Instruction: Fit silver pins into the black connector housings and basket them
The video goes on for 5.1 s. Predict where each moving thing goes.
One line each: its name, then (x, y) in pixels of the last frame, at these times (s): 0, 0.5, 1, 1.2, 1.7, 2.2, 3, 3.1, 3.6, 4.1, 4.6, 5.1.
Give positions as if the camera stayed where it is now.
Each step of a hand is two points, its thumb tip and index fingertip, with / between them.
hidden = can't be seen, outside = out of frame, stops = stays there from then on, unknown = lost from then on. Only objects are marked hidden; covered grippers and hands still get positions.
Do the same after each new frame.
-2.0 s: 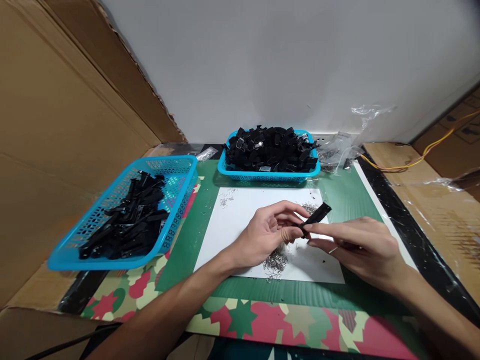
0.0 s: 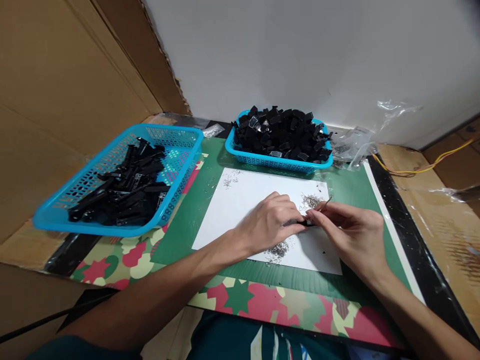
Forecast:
black connector housing: (303, 222) (311, 196) (290, 174) (291, 174) (291, 175) (290, 177) (306, 193) (307, 194) (302, 195) (308, 219) stops
thin metal tool: (325, 205) (312, 214) (301, 221) (297, 227) (302, 221) (293, 220) (322, 199) (322, 200) (332, 201) (327, 215) (322, 217) (332, 204)
left hand: (306, 228)/(302, 225) (301, 200)/(296, 197) (290, 184)/(287, 185) (289, 188)/(292, 191) (288, 190)/(294, 193) (288, 191)/(295, 194) (311, 208)/(310, 212) (310, 210)/(310, 212) (301, 208)/(305, 209) (313, 229)/(311, 224) (310, 229)/(310, 225) (304, 228)/(308, 226)
right hand: (312, 212)/(316, 222) (329, 206)/(321, 206) (305, 223)/(297, 228) (301, 229)/(296, 230) (301, 221)/(294, 223) (296, 219)/(293, 221) (311, 202)/(311, 207) (311, 203)/(311, 207) (321, 202)/(323, 208) (318, 215)/(320, 222) (320, 219)/(318, 223) (326, 206)/(319, 212)

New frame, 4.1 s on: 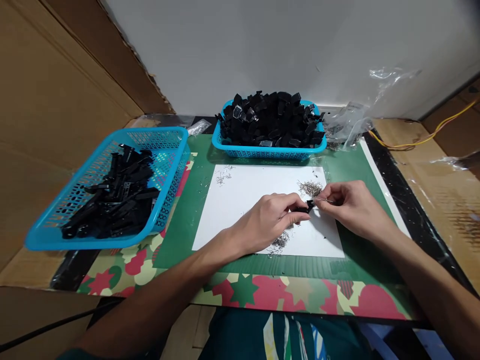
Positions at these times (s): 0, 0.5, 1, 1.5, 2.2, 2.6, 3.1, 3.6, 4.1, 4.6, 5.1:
black connector housing: (305, 208) (303, 208) (302, 210) (303, 207) (302, 204) (294, 189) hidden hidden hidden hidden hidden
thin metal tool: (324, 201) (319, 203) (328, 189) (338, 181) (320, 186) (342, 176) hidden hidden hidden hidden hidden
left hand: (310, 217)/(308, 212) (307, 217)/(307, 214) (301, 218)/(305, 215) (294, 215)/(300, 216) (292, 211)/(296, 216) (292, 192)/(294, 190) (327, 98)/(320, 101) (304, 111)/(307, 112) (157, 150)/(168, 154) (109, 177)/(126, 177) (103, 196)/(121, 192)
right hand: (315, 202)/(318, 208) (317, 206)/(316, 210) (322, 192)/(316, 198) (324, 182)/(327, 187) (310, 191)/(318, 200) (329, 177)/(326, 186) (330, 182)/(324, 192) (326, 181)/(327, 189) (317, 199)/(312, 205) (322, 144)/(324, 140) (320, 131)/(319, 140)

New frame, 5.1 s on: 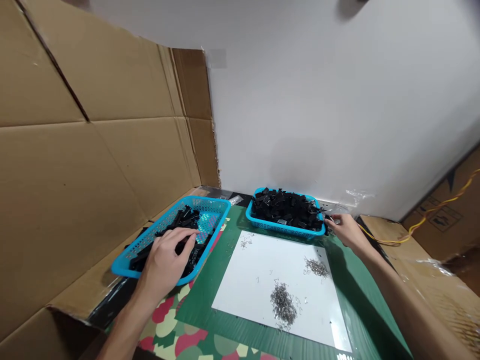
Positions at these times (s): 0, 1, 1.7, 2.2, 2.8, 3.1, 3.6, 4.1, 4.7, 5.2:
black connector housing: hidden hidden hidden hidden hidden hidden hidden hidden (263, 213) (315, 256)
left hand: (196, 237)/(199, 237) (195, 241)/(201, 243) (195, 241)/(200, 244) (193, 242)/(200, 246) (187, 241)/(193, 239) (190, 238)/(191, 234) (204, 229)/(198, 228) (206, 218)/(198, 221) (265, 217)/(266, 213) (317, 264)/(314, 264)
right hand: (328, 217)/(329, 223) (258, 218)/(263, 219) (264, 219)/(261, 217) (257, 215)/(256, 215) (254, 212)/(261, 216) (273, 251)/(278, 260) (324, 268)/(324, 277) (326, 276)/(326, 282) (326, 265)/(328, 276) (324, 266)/(328, 277)

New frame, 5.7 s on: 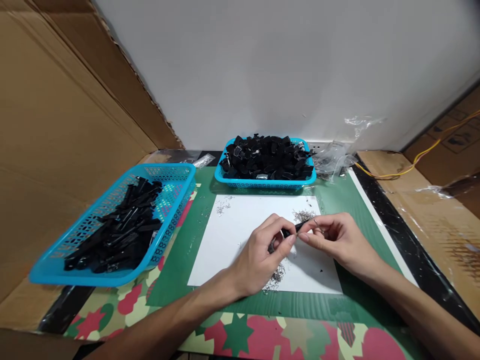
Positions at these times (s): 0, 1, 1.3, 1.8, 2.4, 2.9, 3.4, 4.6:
black connector housing: (293, 230) (295, 242) (293, 242) (291, 242) (292, 241) (293, 239) (278, 212) (290, 215)
thin metal tool: (315, 226) (311, 232) (309, 232) (313, 224) (318, 214) (318, 216) hidden hidden
left hand: (296, 238)/(297, 242) (305, 258)/(301, 243) (303, 257)/(301, 242) (300, 252)/(298, 242) (296, 248)/(298, 244) (292, 245)/(298, 241) (279, 222)/(283, 216) (290, 236)/(292, 232)
right hand: (297, 240)/(299, 243) (306, 235)/(315, 247) (304, 235)/(313, 247) (317, 227)/(311, 236) (305, 218)/(307, 225) (305, 222)/(312, 231) (321, 220)/(312, 222) (304, 243)/(304, 247)

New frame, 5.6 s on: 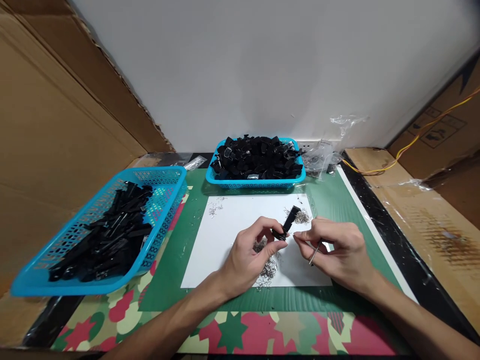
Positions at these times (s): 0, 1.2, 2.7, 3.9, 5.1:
black connector housing: (288, 223) (292, 232) (295, 242) (284, 243) hidden
thin metal tool: (313, 255) (312, 267) hidden (298, 225) hidden
left hand: (284, 241)/(282, 235) (290, 248)/(283, 232) (289, 249)/(288, 244) (286, 248)/(285, 245) (279, 123)/(272, 125)
right hand: (301, 238)/(308, 253) (299, 253)/(303, 265) (312, 220)/(299, 219) (294, 229)/(293, 235) (312, 218)/(305, 229)

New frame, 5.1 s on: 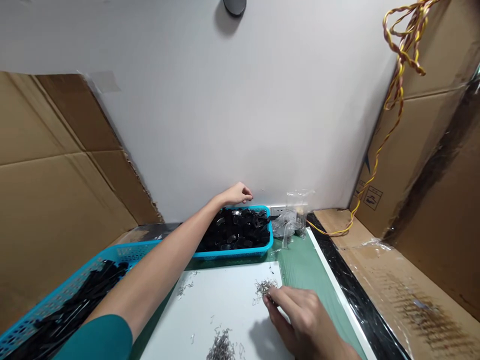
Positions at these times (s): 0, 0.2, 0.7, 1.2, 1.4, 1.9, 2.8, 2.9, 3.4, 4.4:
black connector housing: hidden hidden hidden hidden hidden (115, 247) (248, 290) (250, 293) (252, 294) (248, 298)
thin metal tool: hidden hidden hidden hidden hidden (255, 353) (266, 299) (262, 303) (266, 328) (273, 344)
left hand: (256, 200)/(251, 201) (239, 192)/(237, 195) (126, 262)/(122, 265) (130, 285)/(130, 281) (132, 275)/(129, 273) (127, 248)/(128, 235) (251, 316)/(253, 309) (252, 317)/(254, 313) (252, 317)/(256, 319) (250, 322)/(247, 310)
right hand: (272, 297)/(270, 312) (278, 297)/(270, 305) (282, 318)/(264, 308) (283, 305)/(274, 297) (283, 296)/(277, 297) (259, 353)/outside (257, 309)/(260, 314) (254, 311)/(258, 317) (262, 321)/(257, 319) (268, 320)/(257, 319)

